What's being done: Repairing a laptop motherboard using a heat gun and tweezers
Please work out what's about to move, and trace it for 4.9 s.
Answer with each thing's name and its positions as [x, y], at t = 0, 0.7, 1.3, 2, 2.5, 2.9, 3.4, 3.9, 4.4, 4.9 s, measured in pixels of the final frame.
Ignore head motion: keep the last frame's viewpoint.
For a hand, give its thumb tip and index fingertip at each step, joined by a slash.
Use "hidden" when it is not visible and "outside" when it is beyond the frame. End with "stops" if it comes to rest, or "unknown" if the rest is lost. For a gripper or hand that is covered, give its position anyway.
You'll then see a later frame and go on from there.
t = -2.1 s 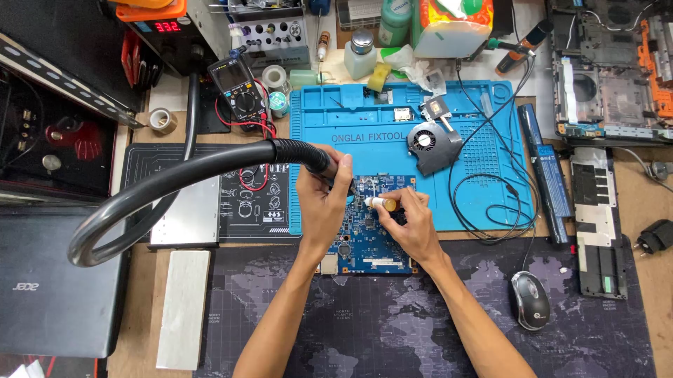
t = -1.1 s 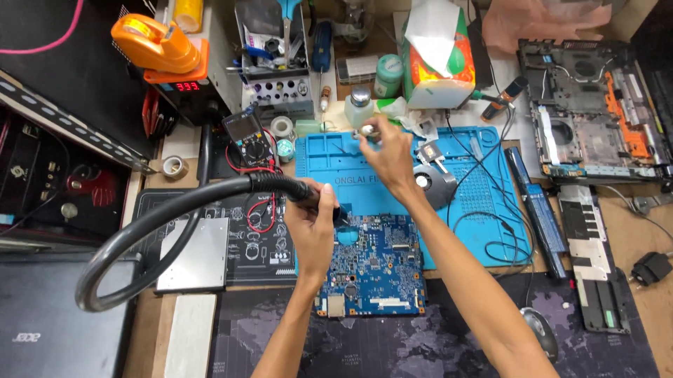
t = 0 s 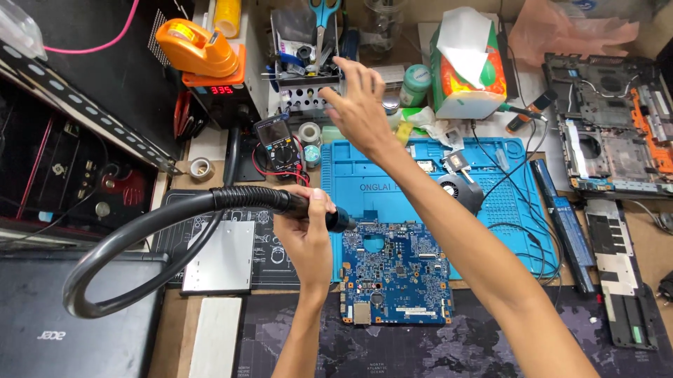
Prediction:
black heat gun with hose: [288, 203] [315, 212] [350, 217] [373, 211] [374, 222] [373, 221] [371, 222] [373, 220] [377, 227] [383, 228]
metal tweezers: hidden [465, 188] [462, 246] [466, 233] [464, 239] [459, 239] [458, 239] [468, 235] [476, 252] [476, 252]
left hand: [318, 191]/[315, 199] [343, 195]/[339, 205] [386, 213]/[386, 222] [408, 215]/[406, 222] [407, 217]/[405, 229] [405, 219]/[402, 230] [404, 220]/[401, 229] [404, 219]/[402, 228] [407, 224]/[406, 235] [418, 229]/[412, 236]
right hand: [327, 111]/[325, 96] [465, 154]/[460, 151] [458, 240]/[451, 215] [462, 246]/[441, 224] [432, 241]/[425, 232] [427, 244]/[427, 237] [429, 244]/[429, 238] [455, 236]/[443, 217] [467, 268]/[479, 244] [544, 349]/[557, 331]

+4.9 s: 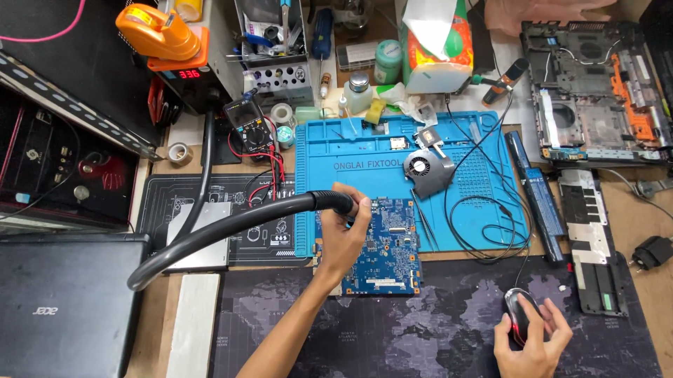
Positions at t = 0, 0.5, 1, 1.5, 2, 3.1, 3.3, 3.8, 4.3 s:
black wired computer mouse: [523, 315] [523, 314] [521, 314] [524, 316] [527, 315] [539, 313] stops
right hand: [508, 317]/[520, 300] [505, 313]/[516, 298] [503, 313]/[512, 299] [505, 316]/[517, 300] [508, 315]/[518, 302] [518, 310]/[533, 300] [512, 310]/[538, 299] [464, 278]/[469, 261] [424, 233]/[426, 219]

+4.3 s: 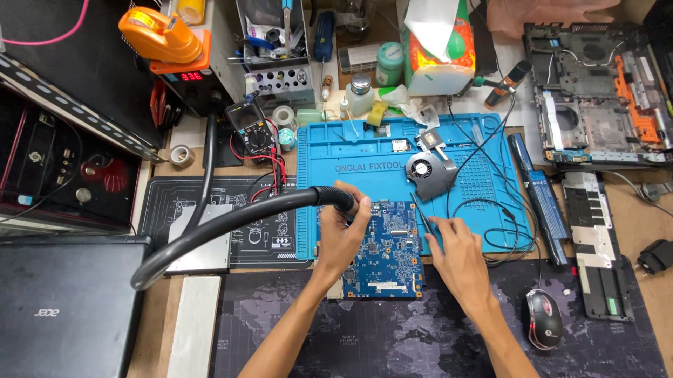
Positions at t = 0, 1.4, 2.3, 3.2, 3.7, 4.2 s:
metal tweezers: [423, 217] [433, 213] [437, 214] [424, 212] stops
right hand: [427, 236]/[429, 221] [418, 220]/[416, 211] [420, 211]/[419, 208] [406, 217]/[402, 209] stops

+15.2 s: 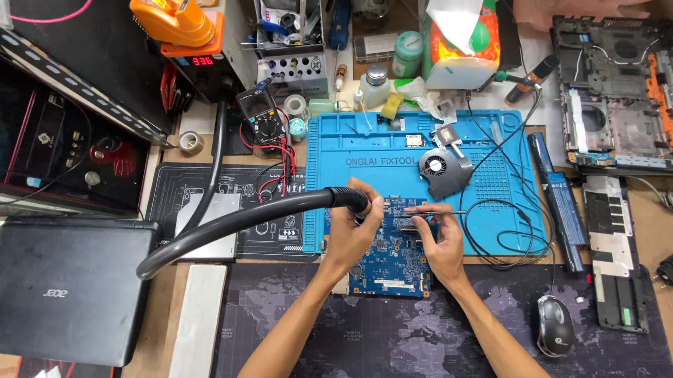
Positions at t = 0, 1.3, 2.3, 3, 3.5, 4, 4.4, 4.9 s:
metal tweezers: [433, 213] [431, 214] [418, 220] stops
right hand: [414, 216]/[415, 211] [412, 217]/[414, 212] [400, 224]/[401, 217] stops

